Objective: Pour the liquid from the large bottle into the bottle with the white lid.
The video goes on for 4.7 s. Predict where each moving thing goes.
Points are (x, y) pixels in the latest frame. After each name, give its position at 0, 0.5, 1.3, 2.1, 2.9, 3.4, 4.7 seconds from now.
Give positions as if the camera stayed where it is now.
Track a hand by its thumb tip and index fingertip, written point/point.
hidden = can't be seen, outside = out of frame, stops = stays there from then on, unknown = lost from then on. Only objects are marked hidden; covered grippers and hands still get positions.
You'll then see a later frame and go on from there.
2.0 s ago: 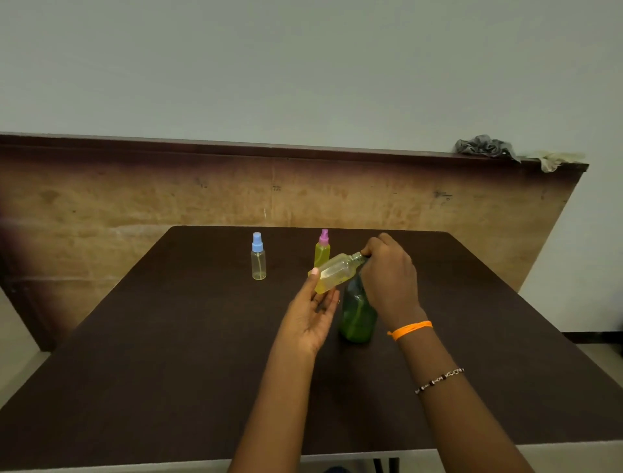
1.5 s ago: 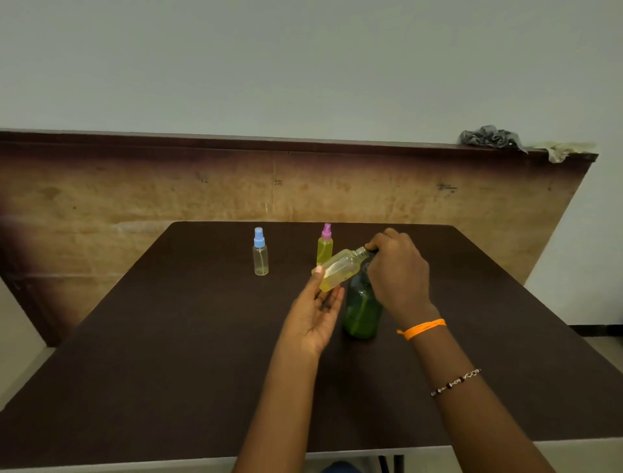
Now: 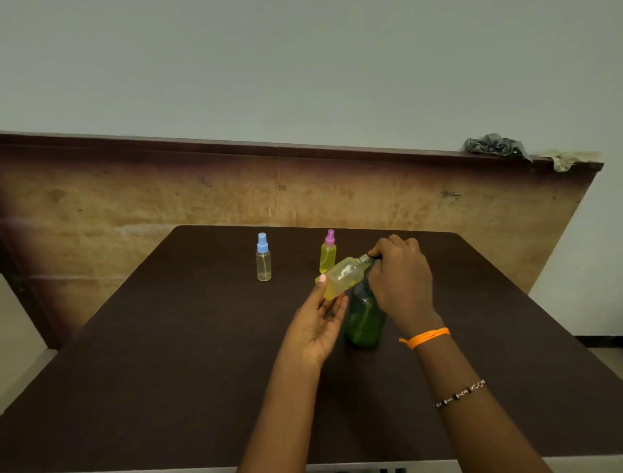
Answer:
right hand: (384, 265)/(375, 257) (384, 263)/(376, 255) (383, 284)/(374, 266) (385, 266)/(375, 259) (386, 268)/(375, 262) (390, 270)/(377, 259) (385, 279)/(375, 257)

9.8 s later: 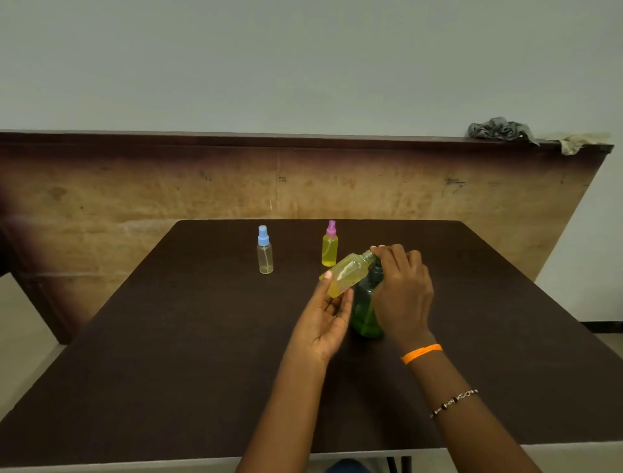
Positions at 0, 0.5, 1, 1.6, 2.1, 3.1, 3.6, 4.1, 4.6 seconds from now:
left hand: (336, 272)/(344, 276) (336, 273)/(342, 277) (337, 271)/(343, 275) (336, 275)/(344, 276) (337, 276)/(345, 278) (336, 275)/(342, 276) (338, 275)/(343, 277) (337, 280)/(343, 280) (341, 287)/(353, 287)

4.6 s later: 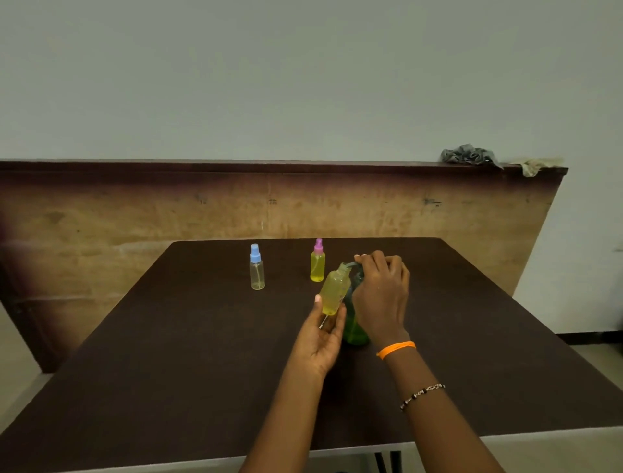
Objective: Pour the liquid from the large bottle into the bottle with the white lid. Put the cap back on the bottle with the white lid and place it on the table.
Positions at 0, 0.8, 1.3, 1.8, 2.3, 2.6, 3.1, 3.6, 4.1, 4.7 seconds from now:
wide clear spray bottle: (335, 290) (271, 303) (270, 308) (266, 300) (285, 292) (297, 275) (306, 280) (298, 270) (306, 266) (316, 256)
white spray cap with tube: hidden (313, 335) (311, 322) (340, 261) (312, 250) (312, 229) (309, 236) (300, 222) (315, 217) (320, 206)
left hand: (326, 296)/(337, 297) (262, 308)/(285, 307) (258, 314)/(279, 313) (254, 307)/(276, 307) (271, 298)/(288, 299) (281, 282)/(307, 284) (292, 285)/(327, 291) (285, 277)/(320, 284) (294, 280)/(323, 273) (303, 270)/(325, 268)
right hand: (368, 283)/(363, 263) (326, 331)/(308, 311) (315, 326)/(302, 318) (344, 268)/(329, 248) (315, 259)/(300, 248) (317, 243)/(299, 233) (306, 249)/(301, 243) (299, 231)/(289, 221) (317, 206)/(300, 200) (321, 213)/(305, 201)

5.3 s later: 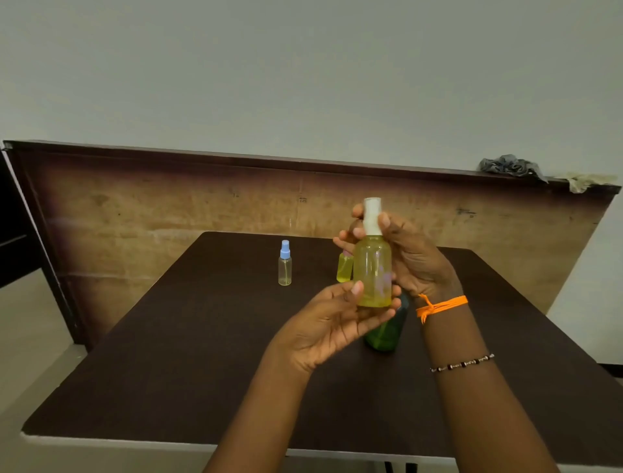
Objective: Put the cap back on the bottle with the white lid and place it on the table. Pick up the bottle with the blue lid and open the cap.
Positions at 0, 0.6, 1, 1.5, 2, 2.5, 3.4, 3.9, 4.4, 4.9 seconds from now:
wide clear spray bottle: (373, 270) (347, 263) (324, 261) (317, 278) (312, 271) stops
white spray cap with tube: (372, 216) (362, 223) (336, 226) (323, 257) (315, 250) stops
slim clear spray bottle: (284, 271) (284, 271) (284, 271) (284, 271) (285, 269) (299, 281) (348, 308) (352, 305) (344, 307) (351, 321)
blue spray cap with tube: (285, 250) (285, 250) (285, 250) (285, 250) (286, 249) (306, 257) (360, 267) (364, 262) (385, 246) (431, 285)
left hand: (372, 281)/(397, 281) (360, 281)/(345, 261) (335, 275)/(327, 253) (292, 287)/(280, 265) (291, 276)/(286, 266) (310, 290)/(300, 274) (354, 315)/(351, 293) (352, 306)/(348, 294) (333, 299)/(359, 304) (348, 324)/(354, 311)
right hand: (377, 212)/(349, 210) (350, 221)/(348, 222) (323, 262)/(323, 239) (309, 282)/(321, 267) (306, 276)/(318, 262) (310, 261)/(314, 254) (347, 274)/(352, 257) (354, 269)/(360, 255) (388, 249)/(387, 231) (425, 287)/(430, 280)

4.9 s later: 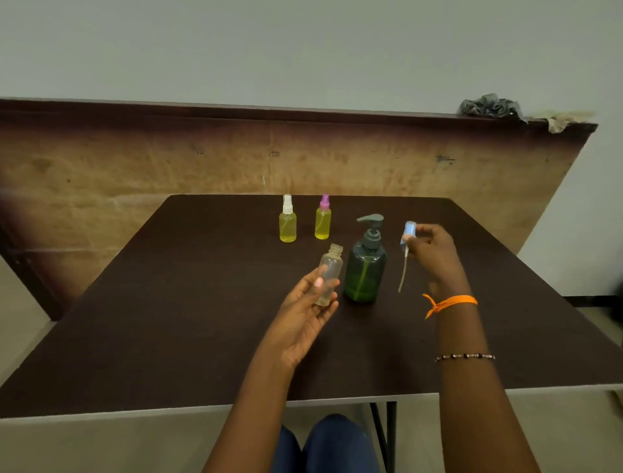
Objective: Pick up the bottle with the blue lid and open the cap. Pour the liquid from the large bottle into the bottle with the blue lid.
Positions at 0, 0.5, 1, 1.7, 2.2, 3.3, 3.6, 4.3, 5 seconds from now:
slim clear spray bottle: (327, 276) (330, 277) (332, 281) (339, 238) (339, 231) stops
blue spray cap with tube: (409, 234) (384, 284) (384, 282) hidden hidden hidden hidden hidden hidden
left hand: (325, 279)/(330, 266) (325, 280)/(332, 269) (328, 283)/(334, 274) (336, 242)/(331, 239) (329, 237)/(322, 228) (322, 236)/(317, 226) stops
right hand: (403, 236)/(408, 229) (383, 272)/(386, 279) (407, 259)/(398, 257) (385, 239)/(369, 210) (378, 235)/(368, 214) (378, 231)/(369, 221) (380, 232)/(372, 217) (376, 234)/(370, 221) (381, 227)/(371, 217)

